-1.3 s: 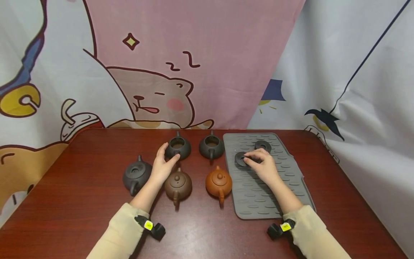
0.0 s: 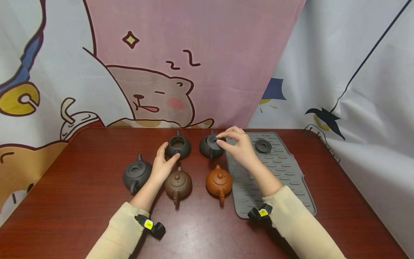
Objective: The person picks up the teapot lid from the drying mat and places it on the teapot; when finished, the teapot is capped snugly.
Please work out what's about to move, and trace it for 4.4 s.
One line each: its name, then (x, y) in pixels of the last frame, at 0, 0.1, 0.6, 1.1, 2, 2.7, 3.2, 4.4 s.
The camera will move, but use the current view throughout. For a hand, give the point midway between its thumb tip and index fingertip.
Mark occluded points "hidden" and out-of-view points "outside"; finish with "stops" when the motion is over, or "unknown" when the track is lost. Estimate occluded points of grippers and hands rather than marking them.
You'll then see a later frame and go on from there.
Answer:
round dark gray teapot lid: (214, 142) (211, 140) (192, 137) (181, 136) (178, 139) (178, 143) stops
right hand: (222, 140) (218, 138) (198, 134) (187, 133) (182, 136) (181, 140) (182, 136) (214, 133)

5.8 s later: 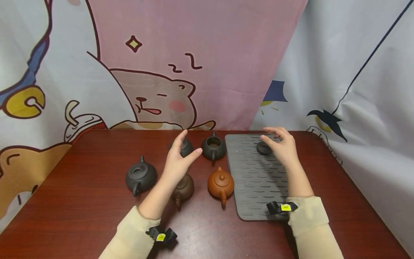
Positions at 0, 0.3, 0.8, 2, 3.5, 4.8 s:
round dark gray teapot lid: (265, 148) (265, 148) (265, 148) (265, 147) (255, 139) (219, 137)
left hand: (198, 139) (211, 140) (218, 137) (213, 146) unknown
right hand: (268, 133) (270, 136) (274, 140) (271, 145) (261, 138) (225, 135)

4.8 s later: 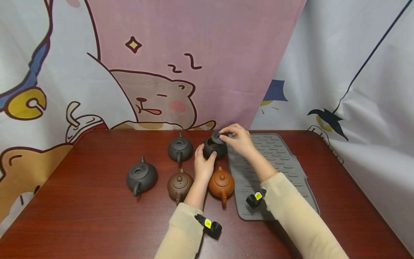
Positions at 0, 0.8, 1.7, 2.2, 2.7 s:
round dark gray teapot lid: (219, 137) (216, 142) stops
left hand: (214, 147) (213, 147) (213, 147) (213, 142) (210, 139)
right hand: (225, 134) (219, 138) (219, 139) (225, 135) (238, 135)

